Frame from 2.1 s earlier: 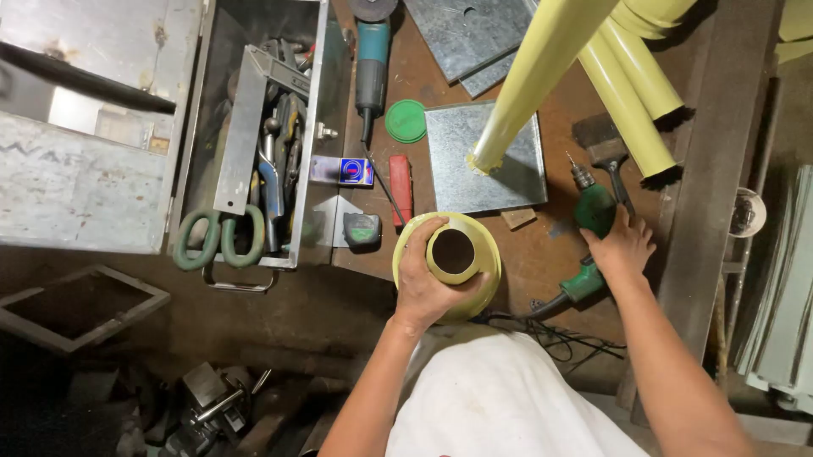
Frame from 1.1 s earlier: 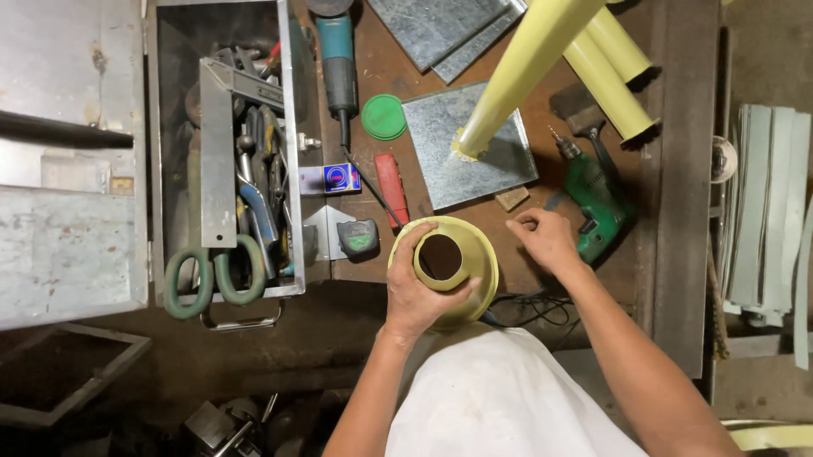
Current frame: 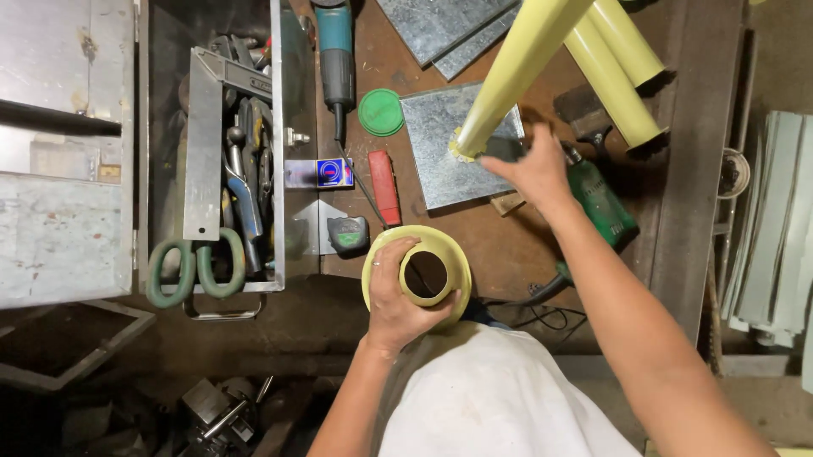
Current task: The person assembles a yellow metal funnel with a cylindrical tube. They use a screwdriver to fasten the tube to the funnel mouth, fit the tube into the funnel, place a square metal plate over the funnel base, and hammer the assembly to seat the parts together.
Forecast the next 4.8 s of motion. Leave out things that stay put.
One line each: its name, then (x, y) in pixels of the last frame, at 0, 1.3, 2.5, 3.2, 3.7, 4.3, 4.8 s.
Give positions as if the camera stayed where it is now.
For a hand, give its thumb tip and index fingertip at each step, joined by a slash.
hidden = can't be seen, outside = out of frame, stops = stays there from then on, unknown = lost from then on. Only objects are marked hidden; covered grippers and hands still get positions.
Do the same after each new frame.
yellow metal funnel cone: (419, 274) (411, 181) (407, 190) stops
large green-handled tin snips: (194, 248) (194, 248) (182, 199) (150, 159) (152, 159) (138, 157) (164, 157)
steel try square: (205, 142) (205, 142) (207, 127) (175, 104) (171, 106) (162, 108) (185, 110)
left hand: (455, 291)/(415, 241) (451, 197)/(432, 150) (211, 257)/(169, 212) (137, 174)/(136, 154) (140, 169)/(141, 152) (110, 160)/(101, 122) (106, 164)/(132, 154)
right hand: (488, 161)/(532, 130) (239, 188)/(259, 186) (196, 194)/(218, 131) (230, 138)/(229, 104) (205, 192)/(216, 174) (203, 171)/(207, 169) (254, 252)/(247, 246)

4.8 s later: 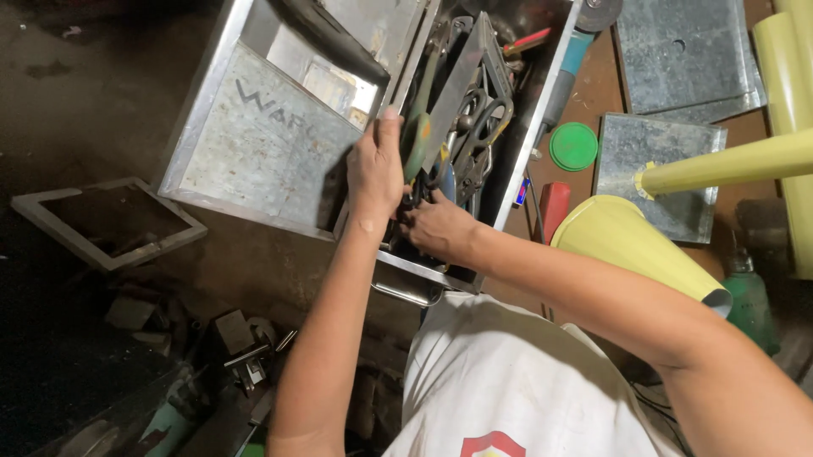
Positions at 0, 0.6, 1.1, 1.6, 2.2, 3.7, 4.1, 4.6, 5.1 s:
yellow metal funnel cone: (633, 254) (633, 254) (633, 254) (633, 254) (629, 268) (662, 118) (667, 139) (633, 125) (634, 123)
pliers with yellow and black handles: hidden (482, 175) (702, 293) outside (708, 286) (718, 313) (706, 314) stops
large green-handled tin snips: (419, 124) (409, 86) (400, 140) stops
steel try square: (457, 86) (442, 80) (444, 100) stops
left hand: (388, 115)/(396, 110) (416, 94)/(402, 102) (625, 216)/(674, 227) outside (676, 295)/(673, 308) (748, 218)/(681, 177) (684, 227)/(701, 178) (673, 204)/(661, 166) (673, 204)/(659, 167)
right hand: (423, 240)/(414, 230) (510, 186)/(485, 162) (754, 341)/(773, 333) outside (700, 342)/(724, 343) (716, 348)/(716, 341) (703, 351)/(703, 343) (698, 361)/(682, 350) (702, 362)/(680, 343)

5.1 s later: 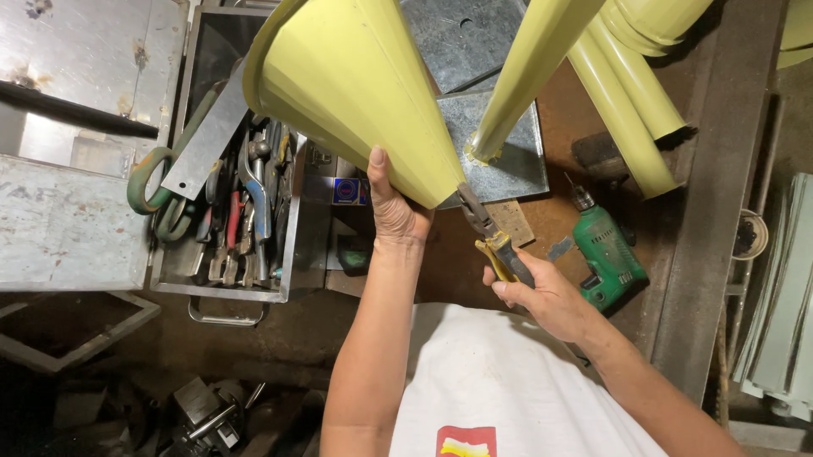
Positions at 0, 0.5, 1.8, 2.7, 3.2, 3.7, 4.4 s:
yellow metal funnel cone: (354, 91) (352, 91) (355, 94) (362, 97) (361, 99) (370, 100) (355, 97)
left hand: (376, 151)/(395, 121) (385, 152)/(400, 121) (389, 144)/(391, 116) (401, 143)/(380, 118) (411, 142)/(374, 120) (404, 152)/(411, 125) (395, 151)/(392, 120)
right hand: (499, 286)/(488, 273) (498, 280)/(484, 265) (498, 283)/(493, 238) (498, 288)/(494, 231) (501, 279)/(505, 238) (496, 281)/(491, 276) (493, 293)/(491, 282)

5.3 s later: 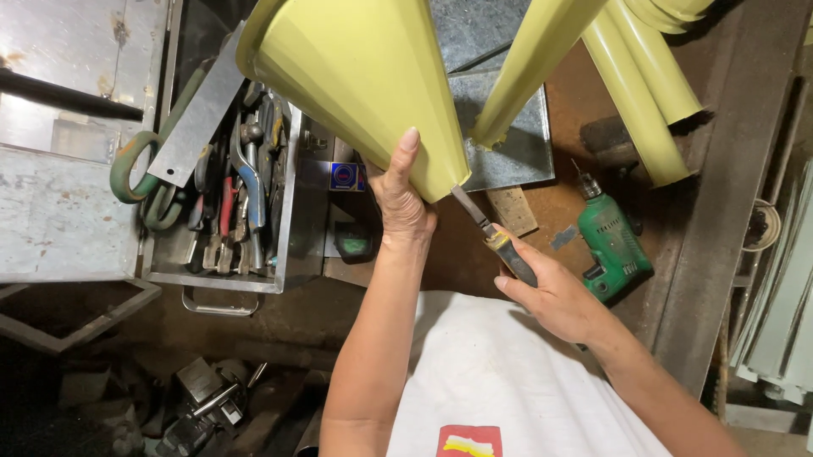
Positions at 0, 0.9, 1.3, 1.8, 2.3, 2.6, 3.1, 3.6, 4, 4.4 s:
yellow metal funnel cone: (356, 81) (351, 84) (350, 80) (347, 82) (344, 86) (344, 90) (340, 91) stops
left hand: (411, 136)/(375, 102) (402, 146)/(388, 110) (416, 151)/(365, 108) (416, 146)/(357, 112) (378, 154)/(383, 116) (395, 139)/(372, 114) (398, 141)/(369, 115) (411, 142)/(363, 115) (413, 139)/(362, 117) (371, 164)/(372, 124)
right hand: (499, 284)/(494, 229) (499, 288)/(497, 275) (504, 284)/(499, 251) (501, 290)/(495, 260) (502, 281)/(496, 261) (501, 287)/(497, 273) (499, 285)/(491, 248) (505, 280)/(501, 243) (499, 282)/(495, 231) (507, 288)/(501, 253)

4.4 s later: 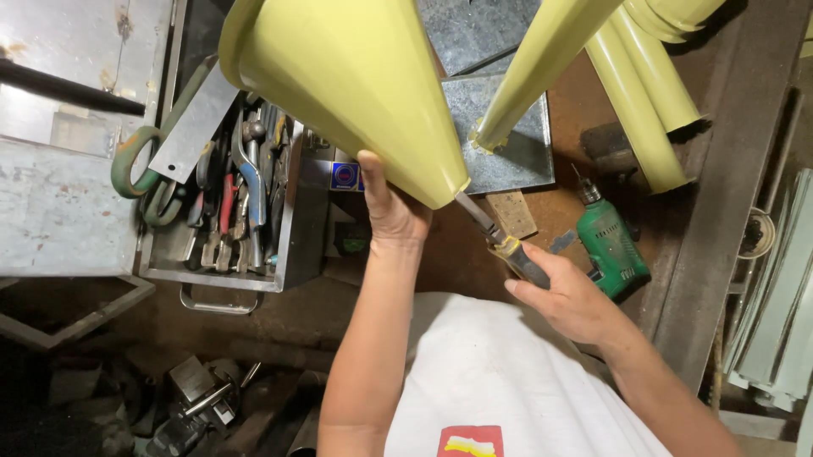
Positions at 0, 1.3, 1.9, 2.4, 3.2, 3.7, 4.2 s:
left hand: (379, 157)/(380, 117) (422, 139)/(359, 116) (398, 145)/(377, 115) (409, 151)/(359, 110) (409, 156)/(358, 121) (377, 146)/(389, 114) (383, 148)/(388, 115)
right hand: (511, 286)/(505, 252) (509, 283)/(508, 235) (506, 292)/(499, 254) (510, 287)/(508, 250) (515, 285)/(512, 246) (505, 292)/(504, 283) (504, 291)/(503, 281)

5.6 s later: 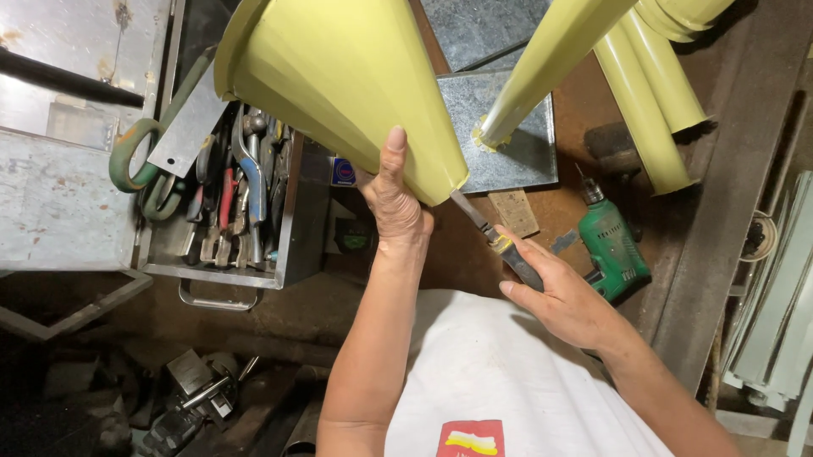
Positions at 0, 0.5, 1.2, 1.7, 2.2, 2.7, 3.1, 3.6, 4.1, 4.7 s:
yellow metal funnel cone: (343, 83) (333, 83) (344, 83) (349, 77) (352, 79) (351, 80) (347, 82) (368, 85) (438, 200) (621, 232)
pliers with yellow and black handles: (499, 241) (509, 244) (497, 241) (502, 243) (502, 243) (496, 242) (497, 242) (495, 257) hidden hidden
left hand: (398, 137)/(359, 107) (380, 164)/(381, 114) (400, 144)/(382, 113) (417, 142)/(374, 101) (419, 138)/(374, 105) (422, 135)/(373, 107) (430, 137)/(359, 104) (341, 109)/(407, 91) (410, 205)/(462, 211) outside/(571, 313)
right hand: (503, 288)/(497, 230) (512, 286)/(509, 249) (503, 286)/(495, 247) (507, 290)/(502, 247) (504, 283)/(503, 243) (500, 287)/(499, 230) (502, 288)/(499, 235) (505, 282)/(506, 254) (469, 272)/(482, 187) (542, 312)/(657, 290)

